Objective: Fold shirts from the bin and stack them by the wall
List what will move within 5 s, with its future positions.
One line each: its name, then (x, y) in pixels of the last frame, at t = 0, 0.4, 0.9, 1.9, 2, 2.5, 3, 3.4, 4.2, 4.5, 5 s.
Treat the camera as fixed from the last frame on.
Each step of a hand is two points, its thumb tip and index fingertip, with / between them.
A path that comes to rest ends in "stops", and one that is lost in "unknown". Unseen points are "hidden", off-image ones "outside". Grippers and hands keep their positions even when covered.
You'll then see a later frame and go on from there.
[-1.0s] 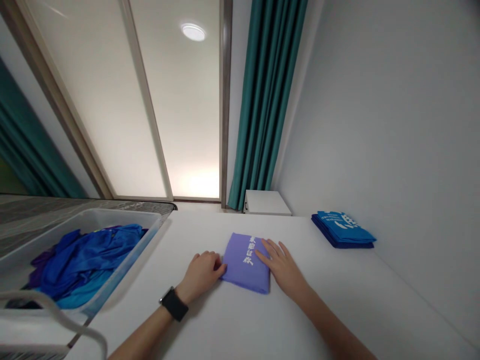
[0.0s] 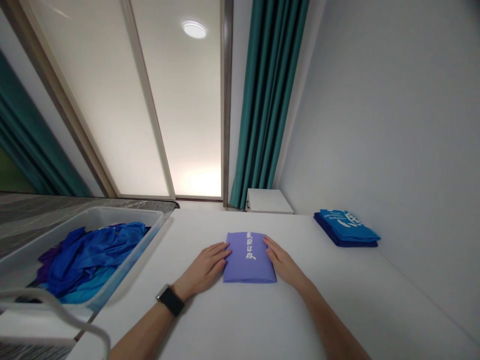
left hand: (223, 262)/(233, 250) (253, 287)/(264, 261) (241, 250)/(247, 244) (218, 245)/(222, 247) (219, 247)/(223, 247) (223, 250)/(225, 247) (222, 250)/(226, 251) (222, 250)/(225, 252) (215, 246)/(222, 245) (218, 250)/(226, 248) (218, 252)/(225, 251)
right hand: (267, 249)/(261, 239) (269, 259)/(262, 248) (273, 256)/(266, 250) (238, 234)/(230, 235) (239, 233)/(231, 235) (236, 238)/(231, 237) (235, 240)/(232, 240) (234, 241)/(229, 242) (234, 240)/(229, 238) (233, 239)/(228, 239) (229, 236)/(225, 237)

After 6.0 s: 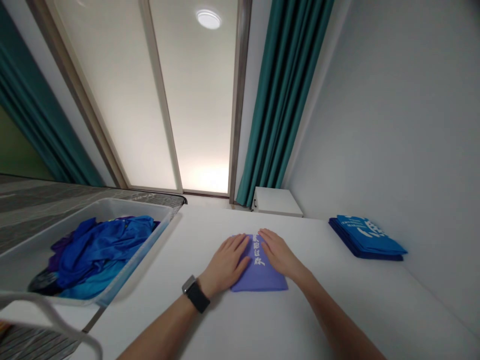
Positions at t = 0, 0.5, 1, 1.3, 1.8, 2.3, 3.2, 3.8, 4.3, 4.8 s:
left hand: (248, 257)/(251, 239) (258, 270)/(256, 246) (268, 268)/(267, 243) (272, 274)/(269, 244) stops

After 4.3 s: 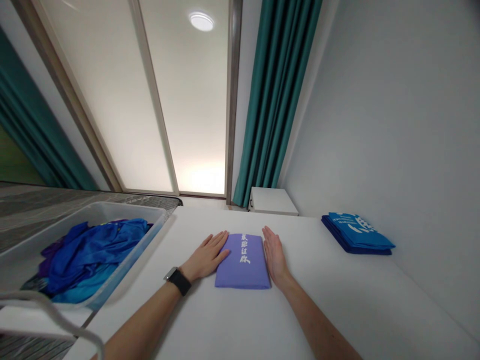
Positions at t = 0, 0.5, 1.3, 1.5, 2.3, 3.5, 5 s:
purple folded shirt with white lettering: (243, 260) (243, 260) (243, 260) (243, 260) (243, 260) (243, 260) (243, 250)
left hand: (229, 251)/(231, 235) (222, 238)/(224, 224) (260, 305)/(274, 278) (261, 311)/(274, 279) (224, 245)/(227, 235) (229, 251)/(230, 254) (250, 227)/(248, 238)
right hand: (276, 234)/(264, 227) (269, 235)/(258, 230) (273, 236)/(260, 230) (274, 237)/(262, 230) (263, 243)/(261, 234) (263, 239)/(258, 239) (250, 241)/(250, 244)

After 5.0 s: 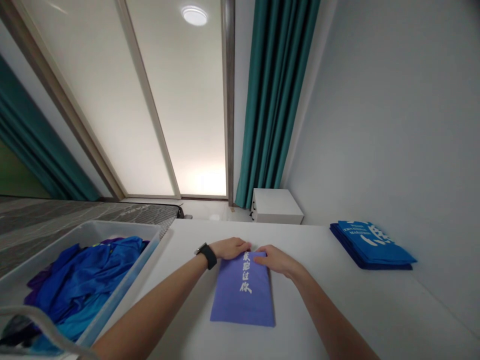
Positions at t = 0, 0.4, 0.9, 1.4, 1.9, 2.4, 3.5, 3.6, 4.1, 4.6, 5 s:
purple folded shirt with white lettering: (244, 286) (253, 283) (278, 282) (327, 291) (367, 299) (366, 299) (369, 232) (369, 231) (379, 227) stops
left hand: (252, 245)/(250, 257) (249, 256)/(238, 261) (265, 259)/(264, 254) (311, 269)/(308, 263) (346, 273)/(340, 268) (342, 272)/(337, 268) (347, 220)/(348, 217) (346, 220)/(348, 218) (355, 217)/(355, 214) (362, 216)/(362, 214) (356, 214)/(352, 211)
right hand: (252, 260)/(253, 262) (261, 258)/(265, 262) (282, 255)/(288, 259) (326, 264)/(326, 263) (364, 270)/(354, 267) (373, 300)/(358, 277) (388, 230)/(385, 224) (393, 235)/(388, 230) (417, 241)/(408, 234) (422, 251)/(416, 242) (426, 258)/(417, 247)

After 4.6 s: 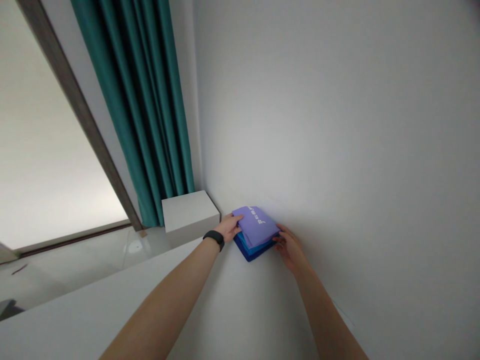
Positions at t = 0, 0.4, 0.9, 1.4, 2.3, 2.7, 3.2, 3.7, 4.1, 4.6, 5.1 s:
left hand: (245, 215)/(244, 213) (240, 214)/(239, 211) (264, 239)/(267, 226) (265, 245)/(272, 233) (230, 221)/(235, 217) (240, 239)/(246, 226) (240, 260)/(246, 240) (240, 265)/(250, 245) (239, 268)/(253, 247) (240, 266)/(248, 243) (241, 266)/(248, 243)
right hand: (278, 234)/(276, 226) (281, 239)/(278, 229) (279, 249)/(283, 235) (273, 246)/(278, 231) (272, 247)/(278, 230) (275, 248)/(279, 233) (278, 249)/(276, 234) (271, 239)/(262, 229) (246, 218)/(243, 211) (243, 222)/(240, 213) (242, 229)/(237, 219)

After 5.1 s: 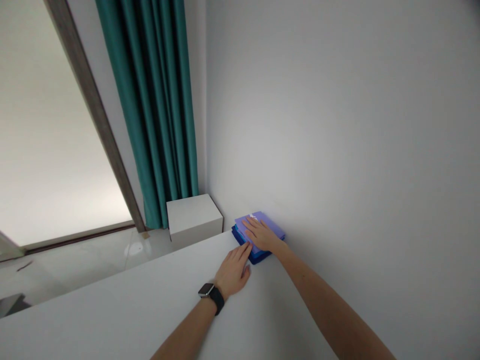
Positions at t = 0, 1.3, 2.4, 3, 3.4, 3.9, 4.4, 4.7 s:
left hand: (246, 269)/(254, 246) (269, 238)/(264, 224) (251, 236)/(247, 222) (240, 253)/(245, 238) (237, 266)/(243, 256) (228, 281)/(234, 273) (200, 297)/(208, 285) (163, 300)/(173, 289)
right hand: (248, 232)/(243, 222) (281, 258)/(278, 242) (284, 250)/(282, 235) (278, 251)/(275, 246) (271, 256)/(270, 260) (251, 275)/(252, 280) (223, 284)/(223, 285) (187, 291)/(185, 288)

